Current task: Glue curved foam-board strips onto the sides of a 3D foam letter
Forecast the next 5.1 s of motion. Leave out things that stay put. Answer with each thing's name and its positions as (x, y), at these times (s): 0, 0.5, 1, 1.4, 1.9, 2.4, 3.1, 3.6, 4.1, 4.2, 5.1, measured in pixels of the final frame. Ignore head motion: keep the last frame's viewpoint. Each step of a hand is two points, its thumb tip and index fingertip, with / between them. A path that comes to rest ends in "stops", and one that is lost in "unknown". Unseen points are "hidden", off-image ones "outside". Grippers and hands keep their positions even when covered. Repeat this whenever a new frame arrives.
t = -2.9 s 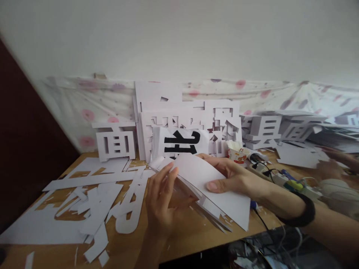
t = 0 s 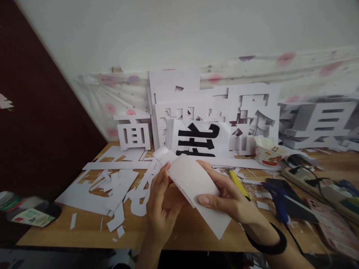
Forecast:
white 3D foam letter with curved side strip: (192, 185) (194, 178) (197, 173) (194, 175) (190, 175) (191, 177) (185, 174) (184, 178) (181, 186) (181, 189) (185, 192)
left hand: (181, 196)/(165, 173) (170, 176)/(175, 163) (202, 187)/(181, 150) (201, 188)/(177, 149) (196, 187)/(174, 151) (199, 186)/(172, 150) (194, 186)/(168, 149) (189, 194)/(166, 152) (153, 203)/(166, 179) (154, 199)/(167, 179) (164, 193)/(172, 178)
right hand: (198, 198)/(184, 167) (198, 182)/(189, 157) (203, 170)/(195, 151) (198, 170)/(191, 154) (192, 173)/(186, 159) (192, 169)/(188, 167) (186, 171)/(188, 173) (182, 176)/(183, 180) (178, 228)/(177, 197) (176, 224)/(173, 199) (180, 213)/(180, 214)

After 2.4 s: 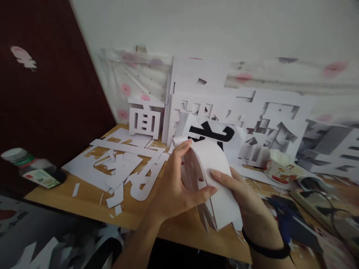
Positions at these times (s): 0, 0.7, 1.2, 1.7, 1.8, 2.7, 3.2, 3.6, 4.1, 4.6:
white 3D foam letter with curved side strip: (206, 176) (201, 171) (200, 175) (197, 183) (196, 186) (202, 190) (214, 188) (213, 186) (210, 191) (218, 191)
left hand: (215, 187)/(193, 143) (210, 186)/(189, 141) (201, 192)/(186, 143) (168, 193)/(185, 171) (169, 189)/(186, 172) (180, 185)/(191, 172) (177, 178)/(188, 150) (165, 175)/(180, 160) (179, 185)/(190, 170) (178, 193)/(188, 175)
right hand: (210, 168)/(202, 165) (204, 168)/(202, 171) (200, 173)/(196, 176) (186, 224)/(189, 192) (185, 220)/(184, 194) (194, 210)/(191, 211) (207, 202)/(198, 195) (206, 202)/(196, 193) (202, 204)/(202, 202) (224, 196)/(213, 189)

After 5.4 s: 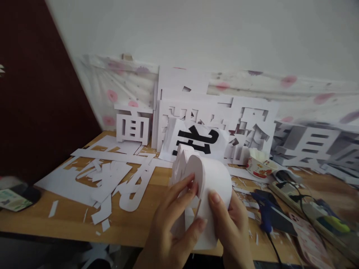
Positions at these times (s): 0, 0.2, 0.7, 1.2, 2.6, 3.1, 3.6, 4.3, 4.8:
white 3D foam letter with curved side strip: (201, 191) (201, 192) (201, 193) (201, 194) (199, 197) (203, 195) (207, 192) (190, 184) (182, 185)
left hand: (199, 221)/(196, 186) (197, 219)/(196, 189) (193, 217)/(194, 189) (186, 208)/(193, 188) (154, 156)/(153, 168) unknown
right hand: (208, 190)/(203, 187) (206, 192)/(202, 188) (207, 194)/(203, 182) (206, 194)/(200, 178) (194, 219)/(195, 190) unknown

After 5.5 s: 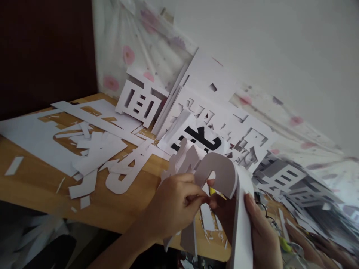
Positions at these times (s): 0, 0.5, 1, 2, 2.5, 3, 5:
white 3D foam letter with curved side strip: (202, 187) (201, 195) (199, 192) (202, 186) (219, 194) (224, 204) (174, 192)
left hand: (207, 194)/(211, 207) (194, 178)/(194, 190) (131, 152)/(121, 186) (204, 192)/(208, 195) (224, 178)/(224, 156) (234, 168)/(243, 155) (144, 241)/(147, 201)
right hand: (243, 192)/(223, 183) (242, 192)/(221, 184) (246, 189)/(225, 180) (239, 192)/(221, 188) (233, 191)/(220, 187) (237, 194)/(218, 180) (148, 237)/(148, 230)

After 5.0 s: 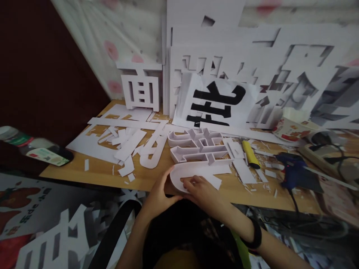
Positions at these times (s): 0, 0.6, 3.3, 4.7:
white 3D foam letter with curved side strip: (197, 155) (197, 158) (197, 164) (196, 160)
right hand: (185, 194)/(184, 189) (189, 191)/(183, 192) (186, 196)/(179, 188) (187, 190)/(180, 181)

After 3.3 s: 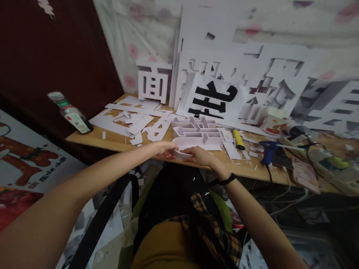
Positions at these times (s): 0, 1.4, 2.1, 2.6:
right hand: (184, 160)/(179, 156) (185, 157)/(180, 153) (185, 156)/(181, 155) (190, 156)/(188, 157)

